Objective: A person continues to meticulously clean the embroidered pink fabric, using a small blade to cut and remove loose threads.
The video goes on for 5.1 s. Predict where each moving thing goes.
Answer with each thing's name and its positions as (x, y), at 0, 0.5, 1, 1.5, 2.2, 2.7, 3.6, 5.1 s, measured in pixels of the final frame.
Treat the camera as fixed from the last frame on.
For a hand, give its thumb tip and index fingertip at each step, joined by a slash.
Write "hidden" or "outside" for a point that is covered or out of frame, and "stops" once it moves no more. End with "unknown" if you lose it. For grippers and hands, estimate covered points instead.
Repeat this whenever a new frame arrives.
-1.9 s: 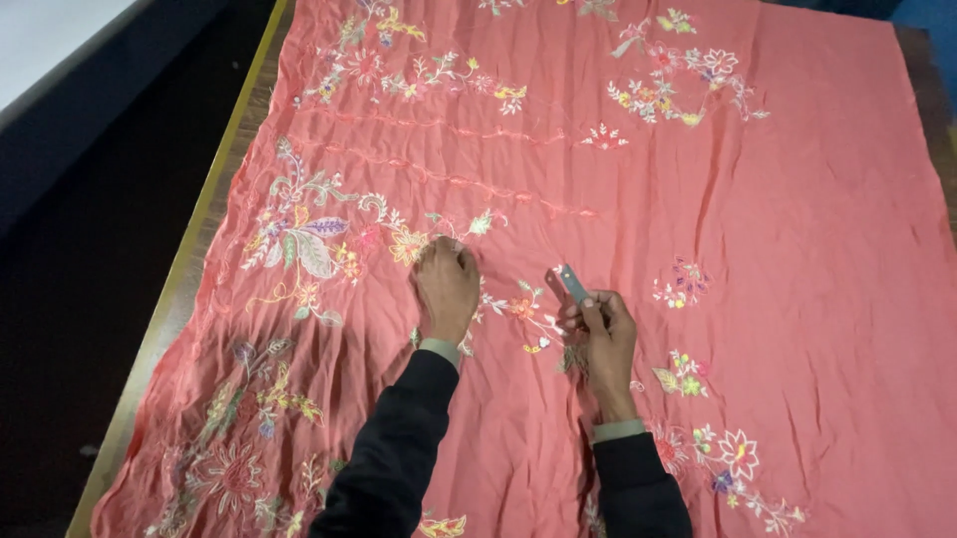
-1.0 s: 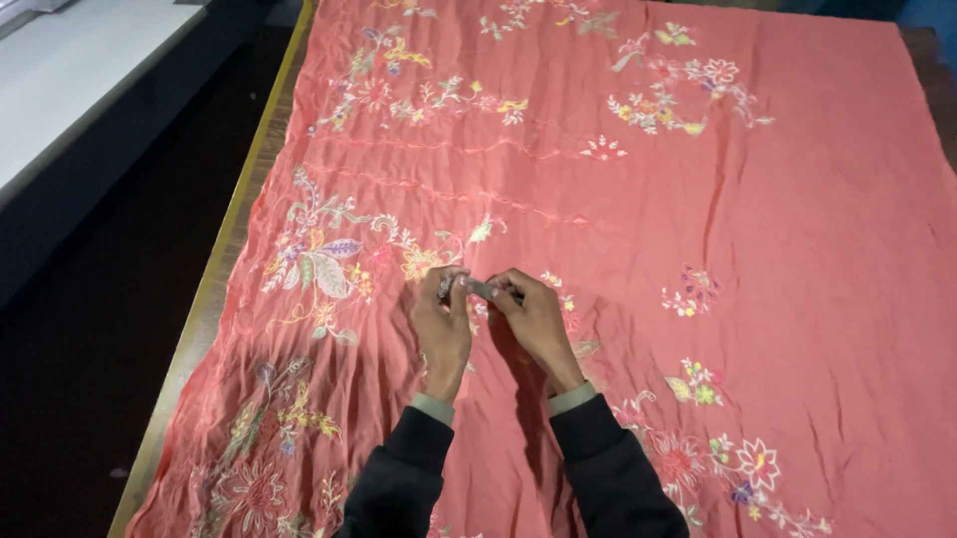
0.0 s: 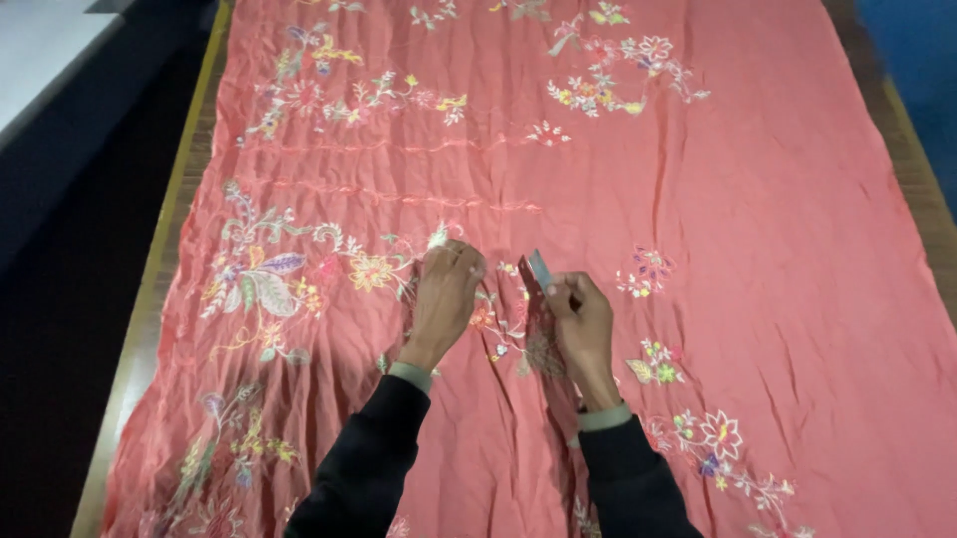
small metal blade: (541, 273) (481, 245) (485, 252) (491, 254) (459, 212) (450, 216) (412, 223) (412, 276)
pink embroidered fabric: (508, 251) (509, 252) (506, 246) (506, 246) (506, 246) (503, 242) (483, 237) (495, 264)
wad of loose white threads: (416, 273) (425, 265) hidden hidden (411, 223) (412, 232) (383, 227) hidden
left hand: (483, 271)/(479, 266) (438, 261)/(443, 262) (424, 245)/(410, 218) (425, 242)/(421, 231) (429, 225)/(426, 216) (430, 232)/(427, 228) (395, 229)/(390, 213) (299, 295)/(295, 306)
right hand: (556, 288)/(550, 286) (494, 261)/(493, 255) (489, 271)/(487, 263) (499, 267)/(499, 262) (463, 222)/(463, 219) (462, 230)/(460, 226) (420, 230)/(414, 221) (429, 291)/(427, 272)

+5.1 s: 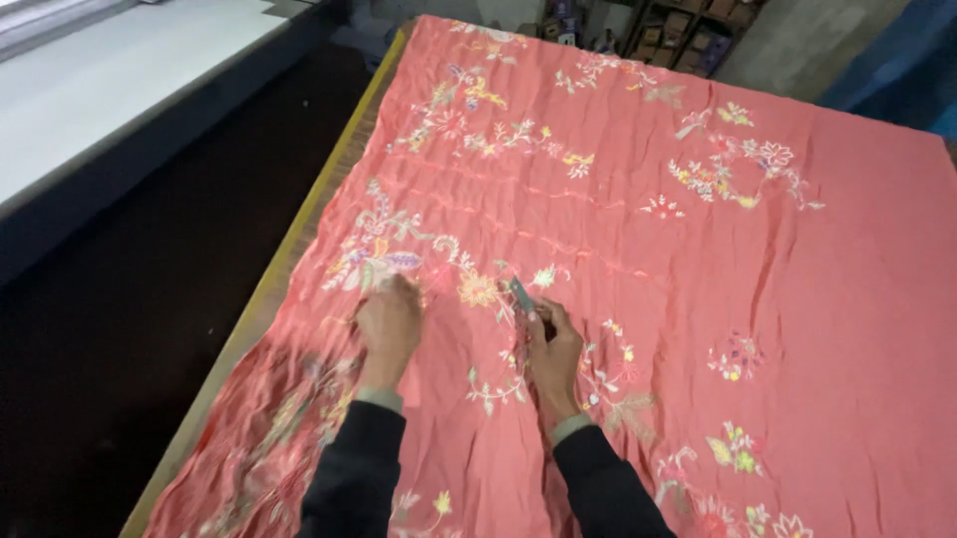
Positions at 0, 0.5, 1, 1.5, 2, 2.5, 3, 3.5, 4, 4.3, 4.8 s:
small metal blade: (522, 297) (530, 292) (457, 262) (496, 257) (501, 255) (467, 280) (442, 255) (451, 253) (449, 251) (445, 252) (430, 216)
pink embroidered fabric: (601, 306) (572, 307) (563, 272) (581, 280) (581, 280) (581, 280) (577, 281) (578, 281) (578, 281) (573, 276) (557, 270)
wad of loose white threads: hidden (407, 259) (387, 244) hidden hidden hidden (413, 255) (397, 240) (383, 227) (375, 221) (373, 208)
left hand: (408, 289)/(400, 298) (411, 258)/(427, 260) (381, 233)/(398, 241) (453, 258)/(450, 255) (453, 273)/(454, 266) (447, 259)/(453, 262) (418, 255)/(428, 258) (394, 210)/(390, 206) (402, 232)/(396, 228) (397, 217)/(394, 220) (382, 207)/(385, 205)
right hand: (534, 315)/(536, 298) (537, 310)/(539, 307) (463, 275)/(462, 262) (501, 275)/(505, 261) (503, 272)/(505, 262) (477, 287)/(476, 278) (449, 268)/(447, 255) (455, 272)/(457, 256) (453, 270)/(456, 256) (448, 271)/(452, 257) (430, 232)/(433, 224)

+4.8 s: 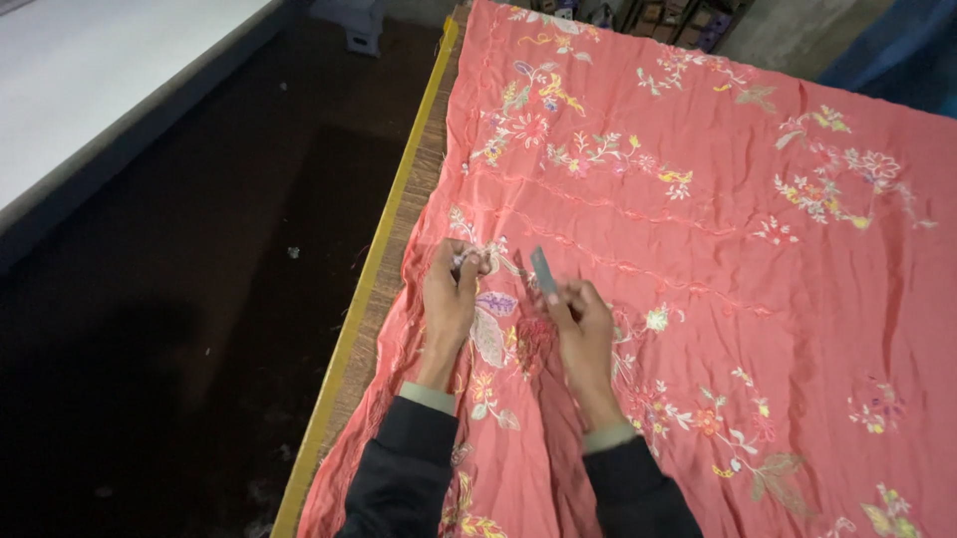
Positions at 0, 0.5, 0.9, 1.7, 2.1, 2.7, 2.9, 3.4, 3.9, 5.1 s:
small metal blade: (543, 273) (517, 237) (486, 245) (473, 259) (484, 273) (483, 291) (484, 307) (560, 296) (555, 304) (651, 433)
wad of loose white threads: (462, 260) (460, 260) (452, 264) (435, 274) (440, 286) (436, 293) (434, 286) (476, 309) (512, 330) (207, 287)
left hand: (474, 259)/(477, 256) (481, 266)/(478, 258) (476, 274)/(474, 272) (456, 264)/(454, 258) (468, 269)/(466, 264) (463, 274)/(467, 271) (461, 272)/(461, 270) (505, 317)/(507, 312) (521, 344)/(521, 332) (247, 346)/(257, 302)
right hand: (545, 295)/(546, 284) (527, 256)/(525, 247) (501, 261)/(496, 248) (485, 275)/(474, 260) (497, 273)/(479, 262) (501, 289)/(485, 278) (504, 310)/(490, 298) (579, 312)/(574, 298) (564, 326)/(563, 304) (668, 462)/(660, 442)

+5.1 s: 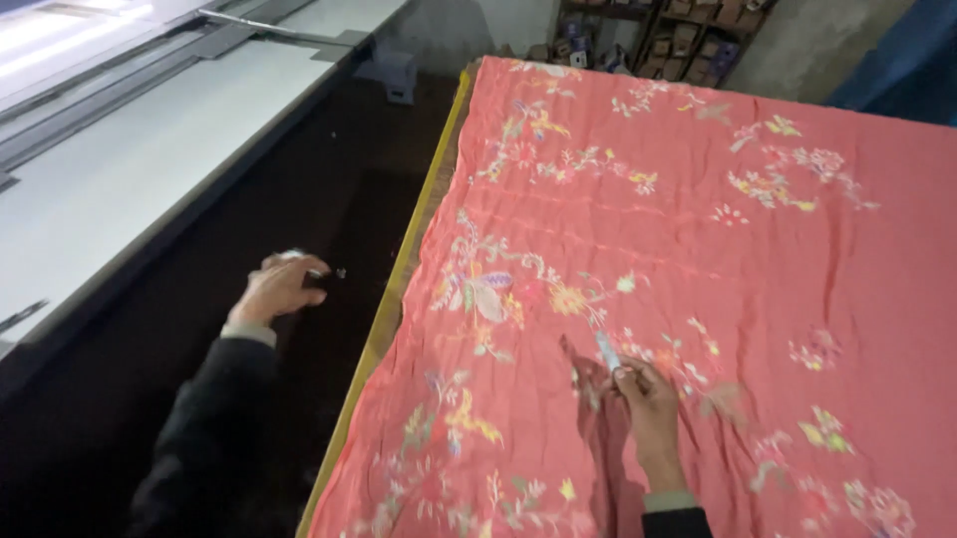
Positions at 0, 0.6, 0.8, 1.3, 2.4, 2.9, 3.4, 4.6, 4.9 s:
small metal blade: (609, 353) (692, 417) (698, 431) (690, 442) (759, 445) (740, 416) (796, 426) (807, 299) (782, 204)
pink embroidered fabric: (676, 309) (676, 309) (676, 309) (676, 309) (676, 309) (674, 347) (691, 337) (691, 176) (673, 193)
wad of loose white threads: (295, 256) (300, 291) (301, 304) (306, 335) (318, 380) hidden hidden hidden hidden
left hand: (319, 298)/(326, 269) (279, 328)/(301, 314) (288, 339)/(311, 337) (302, 371)/(307, 309) (280, 361)/(288, 337) (471, 401)/(440, 363) (466, 403)/(440, 361) (473, 271)/(447, 235) (504, 179)/(495, 146)
right hand: (620, 371)/(616, 361) (703, 442)/(703, 432) (707, 460)/(705, 453) (698, 470)/(696, 457) (756, 470)/(757, 471) (743, 434)/(746, 425) (786, 444)/(780, 428) (804, 309)/(801, 312) (776, 211)/(775, 217)

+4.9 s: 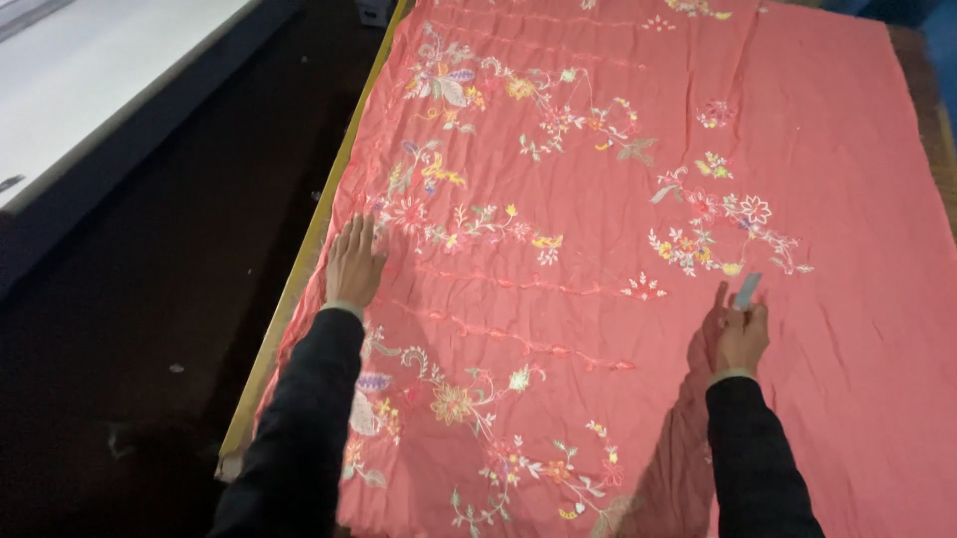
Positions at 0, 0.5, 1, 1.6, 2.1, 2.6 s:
small metal blade: (746, 293) (780, 337) (784, 353) (787, 289) (744, 276) (669, 306)
pink embroidered fabric: (606, 269) (623, 239) (631, 191) (636, 194) (638, 281) outside
left hand: (387, 254)/(369, 215) (368, 269)/(350, 231) (364, 289)/(339, 250) (494, 204)/(493, 204) (464, 340)/(470, 341) outside
right hand: (737, 303)/(736, 308) (769, 354)/(767, 357) (771, 368)/(772, 365) (771, 310)/(775, 315) (740, 296)/(737, 307) (693, 329)/(694, 334)

